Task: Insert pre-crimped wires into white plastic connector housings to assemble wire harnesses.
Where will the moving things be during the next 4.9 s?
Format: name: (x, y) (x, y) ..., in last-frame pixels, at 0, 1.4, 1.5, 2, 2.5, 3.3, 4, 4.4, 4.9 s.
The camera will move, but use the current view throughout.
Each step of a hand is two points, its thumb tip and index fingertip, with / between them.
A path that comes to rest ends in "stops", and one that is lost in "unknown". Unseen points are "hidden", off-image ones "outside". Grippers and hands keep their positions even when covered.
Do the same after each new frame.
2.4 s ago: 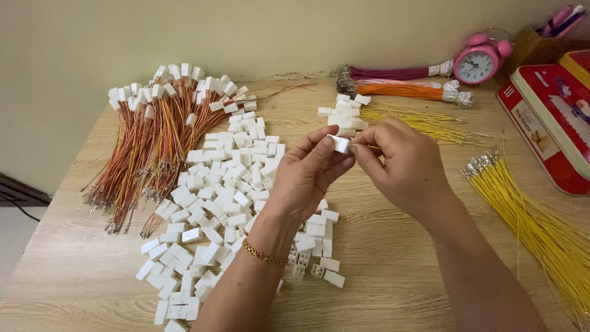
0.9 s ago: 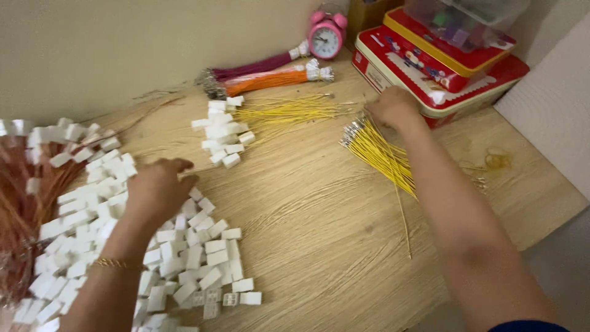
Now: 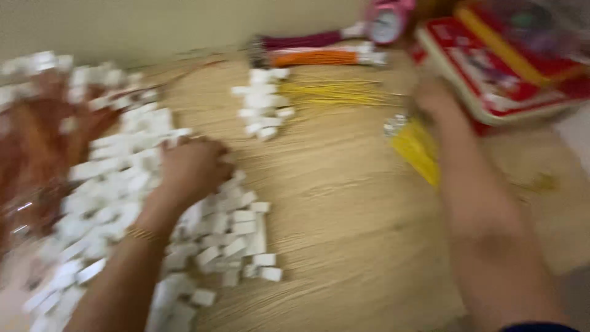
white plastic connector housing: hidden (234, 123) (238, 125) (236, 129) (250, 128) (222, 130) (242, 130) (247, 134) (250, 136)
yellow crimped wire: hidden (291, 113) (291, 112) (289, 115) (276, 128) (290, 120) (289, 131) stops
left hand: (226, 171)/(221, 156) (229, 133)/(235, 102) (229, 135)/(235, 102) (236, 141)/(238, 111) (236, 132)/(249, 104) (209, 124)/(224, 109) (226, 131)/(232, 115) (231, 135)/(237, 117) (238, 138)/(241, 119)
right hand: (420, 97)/(422, 100) (275, 119)/(272, 110) (273, 120)/(269, 110) (274, 121)/(271, 114) (260, 123)/(258, 125) (274, 124)/(274, 125) (273, 130)/(276, 136) (274, 134)/(277, 139) (272, 137)/(277, 139)

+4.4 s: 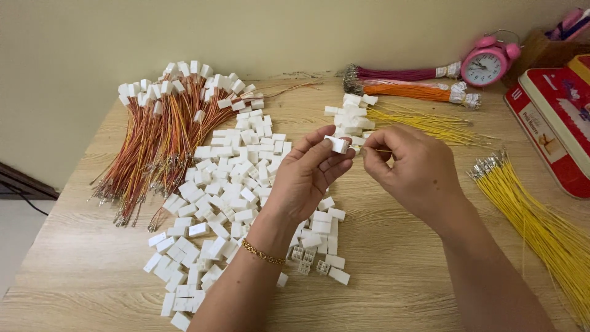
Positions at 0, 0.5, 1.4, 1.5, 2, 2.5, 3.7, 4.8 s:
white plastic connector housing: (337, 145) (341, 147) (339, 147) (340, 147) (347, 101) hidden hidden hidden
yellow crimped wire: (381, 150) (378, 150) (373, 152) (374, 151) (403, 101) hidden hidden hidden
left hand: (325, 143)/(331, 129) (331, 147)/(335, 131) (331, 146)/(334, 131) (332, 146)/(334, 131) (350, 106)/(349, 92) (331, 137)/(328, 129) (327, 131)/(339, 115) (329, 142)/(329, 115)
right hand: (367, 148)/(370, 153) (364, 151)/(368, 153) (357, 149)/(360, 152) (357, 151)/(360, 152) (425, 106)/(424, 102) (525, 145)/(524, 146) outside/(587, 1) (378, 136)/(376, 130)

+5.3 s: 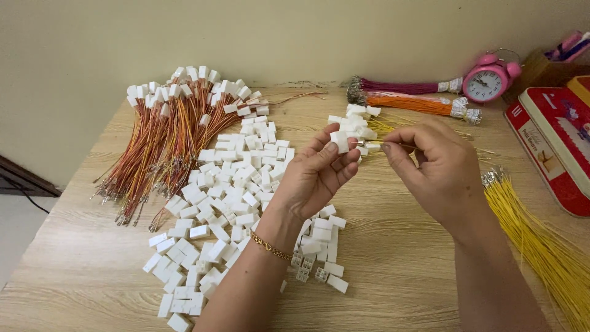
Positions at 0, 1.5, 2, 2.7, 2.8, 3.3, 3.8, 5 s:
white plastic connector housing: (339, 142) (349, 152) (349, 153) (354, 155) (353, 155) (357, 156) (349, 154) (355, 159)
yellow crimped wire: (402, 146) (400, 157) (399, 159) (397, 152) (395, 155) (391, 155) (405, 156) (390, 164)
left hand: (331, 144)/(337, 124) (335, 147)/(349, 140) (333, 147)/(348, 141) (339, 151)/(353, 143) (339, 151)/(353, 144) (346, 152)/(357, 146) (336, 151)/(346, 143) (340, 151)/(354, 148)
right hand: (390, 148)/(387, 141) (393, 157)/(391, 154) (396, 158)/(395, 155) (386, 156)/(386, 156) (385, 161)/(385, 159) (384, 159)/(383, 157) (395, 157)/(394, 160) (388, 160)/(385, 161)

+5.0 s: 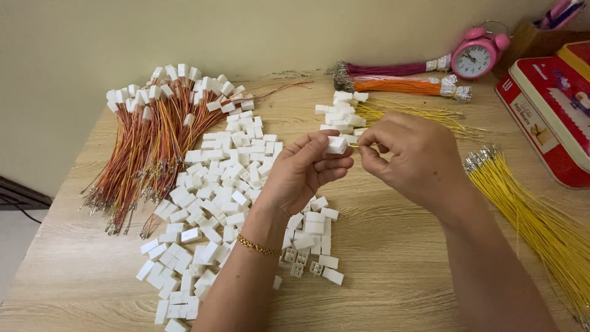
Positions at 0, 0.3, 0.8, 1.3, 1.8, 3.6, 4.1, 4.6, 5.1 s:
white plastic connector housing: (336, 145) (336, 146) (340, 145) (348, 97) hidden hidden hidden hidden hidden
yellow crimped wire: (371, 147) (367, 147) (371, 142) (437, 96) hidden hidden hidden hidden hidden
white plastic connector housing: hidden hidden hidden hidden hidden hidden (315, 136) (314, 139) (325, 145)
yellow crimped wire: hidden hidden hidden hidden hidden hidden (367, 141) (363, 148) (361, 153)
left hand: (320, 138)/(335, 133) (324, 139)/(336, 133) (329, 138)/(337, 131) (347, 100)/(347, 90) (317, 168)/(315, 157) (321, 207)/(319, 201) (298, 133)/(313, 123) (297, 134)/(307, 143) (309, 142)/(323, 135)
right hand: (369, 142)/(366, 143) (359, 143)/(359, 150) (363, 142)/(364, 149) (466, 101)/(466, 94) (499, 160)/(510, 165) (478, 65)/(484, 55) (351, 146)/(349, 140) (353, 149)/(352, 145) (351, 147)/(350, 146)

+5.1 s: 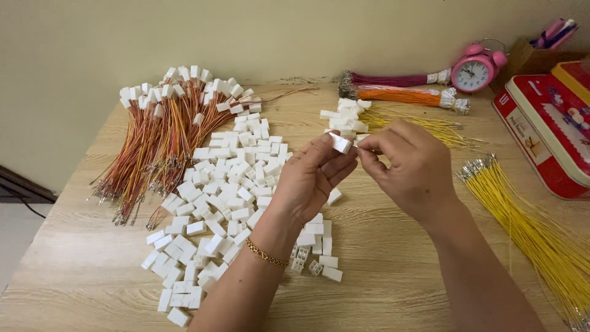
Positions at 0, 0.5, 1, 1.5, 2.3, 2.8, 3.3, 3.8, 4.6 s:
white plastic connector housing: (340, 143) (345, 145) (344, 146) (341, 147) (336, 146) (335, 147) (347, 141) (345, 99) hidden
yellow crimped wire: (374, 151) (375, 152) (374, 153) (371, 153) (365, 152) (366, 152) (376, 141) (440, 97) hidden
white plastic connector housing: (334, 196) (334, 196) (334, 196) (334, 196) (334, 196) (334, 196) (334, 196) (334, 196) (356, 185)
left hand: (325, 139)/(338, 134) (331, 142)/(338, 144) (330, 143)/(336, 140) (329, 144)/(333, 141) (325, 144)/(327, 141) (323, 145)/(326, 141) (337, 136)/(337, 130) (352, 99)/(343, 88) (355, 196)/(346, 184)
right hand: (365, 146)/(365, 144) (363, 154)/(363, 148) (361, 152)/(363, 153) (357, 153)/(360, 155) (354, 150)/(356, 155) (357, 149)/(356, 155) (376, 141)/(371, 142) (453, 99)/(452, 91) (520, 178)/(526, 182)

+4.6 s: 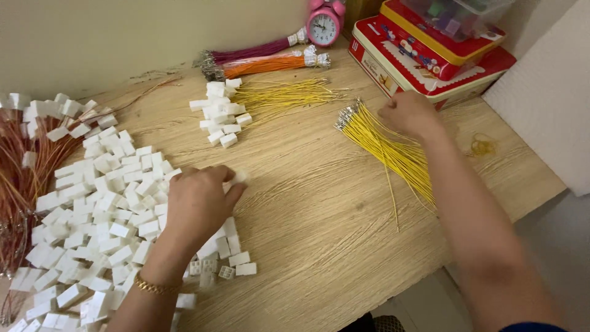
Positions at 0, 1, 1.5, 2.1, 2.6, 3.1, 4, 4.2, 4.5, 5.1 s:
white plastic connector housing: (237, 178) (205, 155) (197, 156) (195, 157) hidden hidden (153, 164) (153, 154) (158, 157) (166, 160)
yellow crimped wire: hidden hidden hidden (354, 77) (283, 159) (264, 172) (213, 132) (210, 146) (209, 154) (214, 155)
left hand: (240, 189)/(230, 179) (220, 159)/(209, 133) (208, 165)/(209, 139) (199, 164)/(198, 132) (257, 159)/(261, 155) (251, 172)/(258, 175) (149, 162)/(160, 138) (142, 149)/(151, 132) (143, 153)/(159, 133) (152, 153)/(164, 140)
right hand: (383, 117)/(390, 118) (367, 117)/(376, 120) (388, 79)/(383, 74) (349, 84)/(346, 81) (275, 163)/(277, 161) (271, 182)/(275, 175) (200, 138)/(197, 132) (203, 154)/(202, 149) (202, 158)/(202, 154) (210, 147)/(209, 156)

